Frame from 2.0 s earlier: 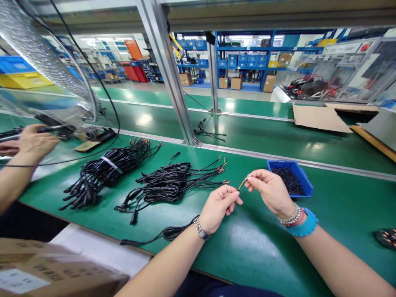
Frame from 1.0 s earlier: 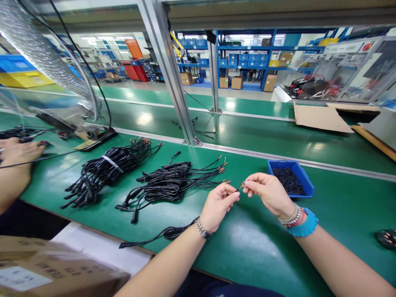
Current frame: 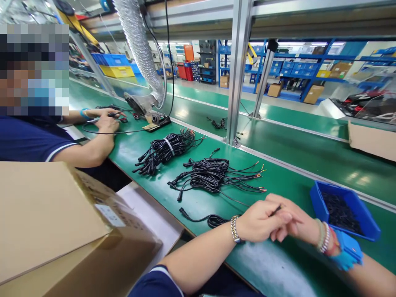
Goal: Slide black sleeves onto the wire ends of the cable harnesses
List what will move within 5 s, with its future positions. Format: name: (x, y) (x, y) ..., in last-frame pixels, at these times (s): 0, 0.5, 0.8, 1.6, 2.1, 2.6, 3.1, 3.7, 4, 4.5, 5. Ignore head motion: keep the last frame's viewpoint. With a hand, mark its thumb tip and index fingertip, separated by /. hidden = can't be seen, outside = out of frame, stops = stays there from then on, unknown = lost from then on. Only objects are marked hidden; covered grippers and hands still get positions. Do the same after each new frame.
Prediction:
coiled black cable harness: (217, 221) (239, 230) (213, 225) stops
coiled black cable harness: (205, 185) (205, 193) (211, 210) stops
left hand: (293, 216)/(307, 224) (276, 198)/(276, 203) (283, 201)/(287, 206) (286, 205)/(282, 207) (285, 202)/(282, 206) (285, 202)/(284, 202) (284, 203)/(283, 206) (283, 199)/(282, 200) (281, 197)/(279, 201) (282, 197)/(278, 201) (282, 198)/(275, 201)
right hand: (265, 211)/(262, 217) (283, 194)/(277, 191) (273, 215)/(271, 218) (302, 191)/(297, 193) (291, 198)/(289, 194) (330, 199)/(327, 203) (332, 200)/(330, 203) (289, 208)/(287, 212) (283, 203)/(283, 208) (281, 199)/(282, 194) (295, 189)/(293, 188)

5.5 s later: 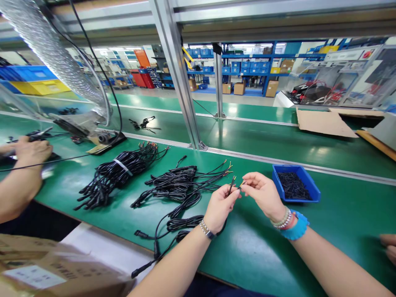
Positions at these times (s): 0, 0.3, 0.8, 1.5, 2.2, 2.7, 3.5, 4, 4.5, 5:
coiled black cable harness: (181, 236) (181, 236) (181, 237) (176, 222) (220, 112) (233, 130) stops
coiled black cable harness: (180, 224) (179, 224) (180, 223) (168, 213) (218, 119) (224, 135) stops
coiled black cable harness: hidden hidden hidden hidden (198, 216) (189, 228) (191, 243) (163, 244) (175, 242) (174, 240)
left hand: (241, 190)/(238, 195) (238, 189)/(235, 193) (240, 191)/(237, 194) (218, 189)/(224, 177) (192, 220)/(197, 216) (195, 235)/(200, 225) (243, 216)/(244, 222) (241, 202)/(240, 202) (245, 195)/(245, 198) (239, 192)/(235, 193)
right hand: (242, 185)/(244, 180) (248, 179)/(249, 179) (242, 184)/(245, 177) (234, 182)/(234, 184) (256, 97)/(257, 96) (258, 127)/(257, 129) (291, 186)/(288, 187) (290, 182)/(289, 184) (286, 176)/(287, 178) (246, 175)/(247, 176)

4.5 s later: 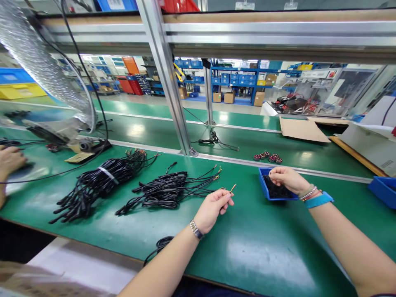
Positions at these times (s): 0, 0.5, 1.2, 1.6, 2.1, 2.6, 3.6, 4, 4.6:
left hand: (232, 195)/(233, 198) (227, 192)/(224, 194) (227, 193)/(223, 194) (226, 192)/(223, 194) (225, 190)/(223, 193) (225, 188)/(223, 193) (225, 189)/(223, 193) (226, 190)/(224, 194) (225, 189)/(227, 193)
right hand: (269, 176)/(270, 178) (233, 176)/(234, 178) (233, 178)/(233, 178) (233, 178)/(234, 179) (227, 185)/(228, 186) (231, 179)/(232, 180) (231, 178)/(232, 179) (229, 181)/(229, 183) (232, 177)/(231, 178)

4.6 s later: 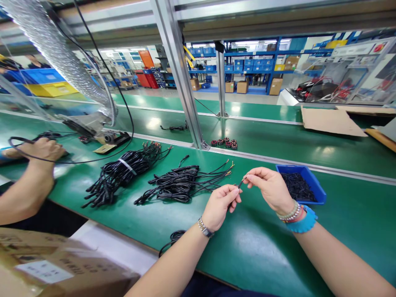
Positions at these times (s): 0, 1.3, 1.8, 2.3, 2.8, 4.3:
coiled black cable harness: (178, 237) (181, 241) (177, 243) (216, 238) (217, 237) hidden
coiled black cable harness: hidden (185, 197) (197, 212) stops
left hand: (240, 189)/(241, 193) (231, 238)/(244, 232) (247, 194)/(256, 194) (257, 194)/(256, 204) (251, 191)/(252, 200) (251, 194)/(253, 200)
right hand: (248, 177)/(246, 178) (208, 188)/(209, 189) (245, 210)/(242, 211) (260, 196)/(254, 195) (255, 193)/(248, 189) (298, 186)/(295, 187)

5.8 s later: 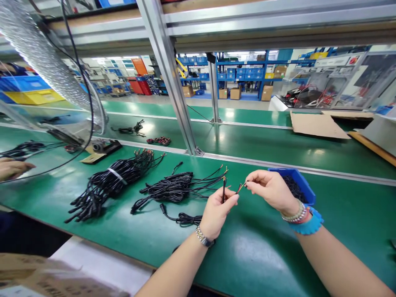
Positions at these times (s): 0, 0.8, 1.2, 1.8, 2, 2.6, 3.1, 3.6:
right hand: (246, 184)/(246, 185) (243, 190)/(242, 189) (241, 195)/(240, 197) (245, 179)/(245, 177) (245, 179)/(245, 178) stops

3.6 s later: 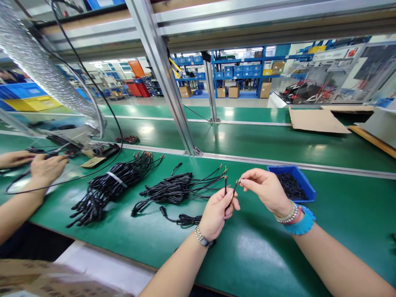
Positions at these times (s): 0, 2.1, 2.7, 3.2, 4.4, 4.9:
coiled black cable harness: (211, 243) (217, 143) stops
coiled black cable harness: (187, 220) (218, 143) stops
coiled black cable harness: hidden (193, 220) (176, 234) stops
left hand: (233, 190)/(236, 196) (189, 226)/(193, 226) (217, 212)/(217, 212) (246, 215)/(246, 218) (239, 196)/(241, 198) (238, 196)/(241, 194)

